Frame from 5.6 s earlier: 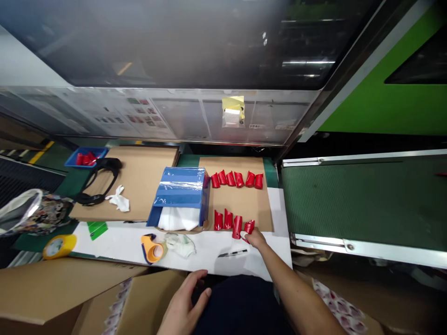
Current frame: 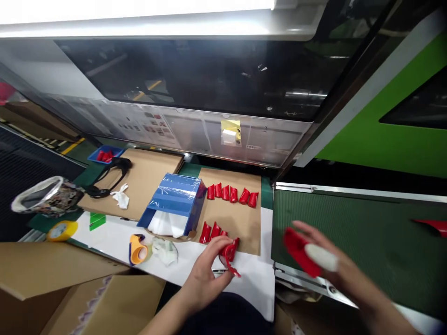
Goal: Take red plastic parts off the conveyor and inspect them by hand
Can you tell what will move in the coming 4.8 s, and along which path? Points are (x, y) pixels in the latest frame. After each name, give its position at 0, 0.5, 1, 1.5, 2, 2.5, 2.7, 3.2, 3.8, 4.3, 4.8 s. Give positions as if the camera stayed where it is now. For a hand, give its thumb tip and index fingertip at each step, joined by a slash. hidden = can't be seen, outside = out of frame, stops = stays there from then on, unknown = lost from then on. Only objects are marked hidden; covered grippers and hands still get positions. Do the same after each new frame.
red plastic half shell: (228, 258) (174, 296) (164, 303) (171, 278) (175, 306) (198, 278) (200, 278) (198, 287) (197, 279) (203, 276) (200, 276)
red plastic half shell: (301, 251) (161, 301) (142, 312) (159, 277) (152, 309) (170, 291) (170, 297) (167, 302) (183, 291) (186, 287) (181, 286)
left hand: (230, 269)/(232, 244) (176, 296)/(179, 266) (165, 303)/(172, 273) (170, 287)/(185, 261) (156, 311)/(192, 309) (175, 322)/(183, 273) (176, 316)/(181, 274) (172, 319)/(178, 278) (176, 298)/(187, 266) (176, 297)/(191, 260) (172, 281)/(188, 267)
right hand: (292, 248)/(280, 228) (185, 281)/(188, 259) (169, 290)/(179, 265) (195, 273)/(197, 259) (184, 302)/(197, 257) (203, 291)/(217, 257) (203, 297)/(219, 258) (200, 313)/(214, 266) (191, 305)/(211, 257) (213, 287)/(221, 263) (218, 277)/(222, 273)

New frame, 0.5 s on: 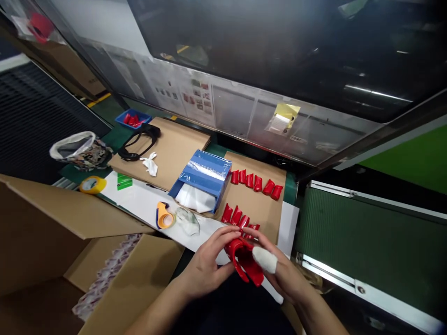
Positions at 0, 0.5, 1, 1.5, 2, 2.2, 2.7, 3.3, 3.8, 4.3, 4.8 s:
red plastic half shell: (239, 261) (228, 264) (230, 245) (249, 269) (267, 249) (270, 250) (271, 257) (260, 251) (270, 248) (265, 248) (263, 248)
red plastic half shell: (250, 263) (231, 268) (233, 242) (253, 268) (269, 257) (271, 261) (272, 265) (266, 258) (276, 255) (269, 254) (266, 253)
left hand: (236, 261)/(243, 236) (224, 264)/(235, 241) (235, 252)/(239, 232) (244, 270)/(261, 275) (252, 283)/(250, 242) (249, 278)/(252, 243) (245, 280)/(252, 246) (239, 263)/(242, 237) (252, 262)/(251, 233) (246, 247)/(247, 238) (242, 240)/(244, 240)
right hand: (254, 250)/(245, 231) (239, 254)/(235, 235) (260, 245)/(251, 233) (262, 268)/(257, 231) (280, 262)/(278, 235) (280, 267)/(281, 236) (280, 280)/(282, 242) (268, 272)/(275, 234) (287, 260)/(283, 240) (287, 252)/(280, 250) (291, 251)/(279, 254)

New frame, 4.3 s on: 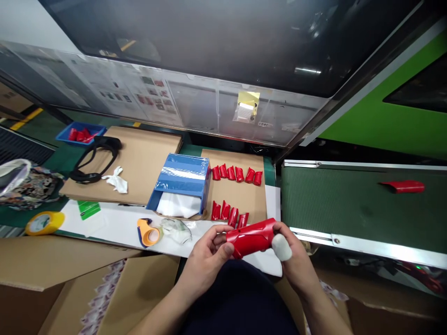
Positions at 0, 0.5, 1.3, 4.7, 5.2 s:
red plastic half shell: (251, 236) (249, 237) (253, 233) (269, 213) (269, 213)
red plastic half shell: (252, 241) (250, 241) (254, 235) (269, 214) (269, 214)
red plastic half shell: (405, 186) (405, 186) (405, 186) (396, 169) (384, 165)
left hand: (232, 241)/(233, 232) (227, 236)/(231, 235) (226, 249)/(222, 234) unknown
right hand: (270, 234)/(266, 233) (274, 231)/(265, 237) (257, 229)/(259, 225) (382, 173)/(392, 169) (350, 181)/(351, 167)

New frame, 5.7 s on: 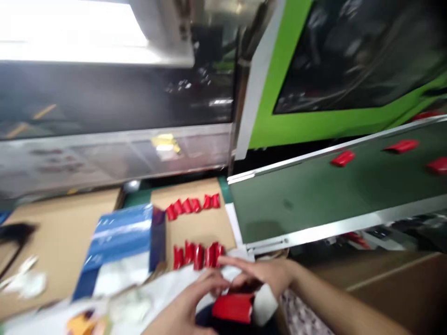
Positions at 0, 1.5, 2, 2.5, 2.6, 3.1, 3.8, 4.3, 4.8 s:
red plastic half shell: (234, 308) hidden hidden (204, 269) (201, 278) outside outside outside outside
red plastic half shell: (342, 159) (342, 159) (329, 154) (289, 178) (246, 219) outside outside outside outside
right hand: outside/(219, 267) (335, 162)/(341, 155) (324, 162)/(334, 152) (286, 198)/(297, 171) (260, 239)/(262, 198) outside/(159, 304) outside/(137, 324) outside/(143, 331) outside/(150, 314)

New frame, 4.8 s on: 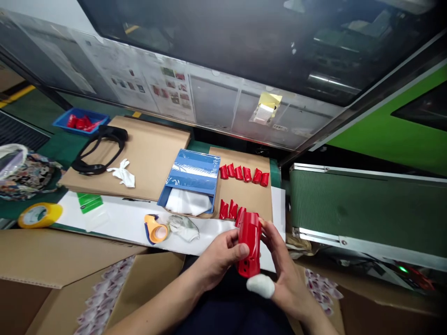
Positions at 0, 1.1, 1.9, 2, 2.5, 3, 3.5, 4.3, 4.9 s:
red plastic half shell: (246, 245) (267, 237) (280, 251) (282, 252) (284, 262) (283, 266) (281, 265) (256, 261) (254, 251)
red plastic half shell: (250, 243) (268, 233) (280, 247) (282, 249) (285, 260) (285, 264) (283, 262) (259, 259) (256, 249)
left hand: (251, 249)/(256, 242) (252, 249)/(245, 220) (266, 279)/(259, 233) (268, 281)/(259, 232) (261, 281)/(258, 239) (255, 277)/(255, 241) (254, 278)/(249, 240) (261, 285)/(258, 244) (255, 272)/(259, 239)
right hand: (254, 279)/(270, 225) (294, 238)/(281, 224) (303, 260)/(289, 231) (303, 264)/(291, 231) (306, 282)/(296, 243) (287, 301)/(289, 246) (296, 300)/(289, 244) (256, 277)/(258, 247) (254, 266)/(256, 235)

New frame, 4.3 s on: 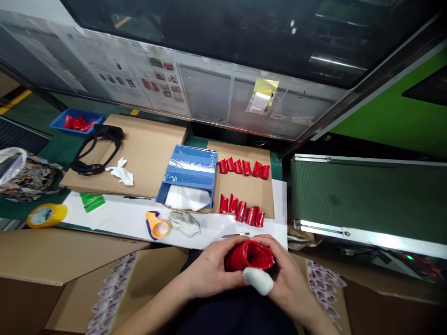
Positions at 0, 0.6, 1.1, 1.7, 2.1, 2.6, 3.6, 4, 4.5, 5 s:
red plastic half shell: (249, 258) (247, 248) (248, 247) (248, 249) (251, 248) (243, 262) (230, 258) (230, 256) (248, 235) (248, 239)
red plastic half shell: (251, 256) (249, 246) (250, 245) (251, 248) (254, 245) (246, 260) (234, 256) (233, 254) (251, 233) (250, 239)
left hand: (253, 282)/(252, 241) (248, 269)/(253, 236) (249, 264)/(254, 234) (253, 271)/(252, 234) (259, 280)/(260, 245) (230, 261)/(262, 246) (215, 263)/(255, 237) (220, 266)/(256, 236) (257, 258)/(256, 222) (252, 253)/(251, 229)
right hand: (249, 274)/(251, 244) (247, 263)/(249, 232) (247, 267)/(249, 230) (255, 269)/(255, 234) (251, 258)/(257, 230) (254, 257)/(254, 218) (264, 242)/(255, 221) (264, 238)/(254, 221) (259, 245)/(263, 210) (262, 238)/(261, 221)

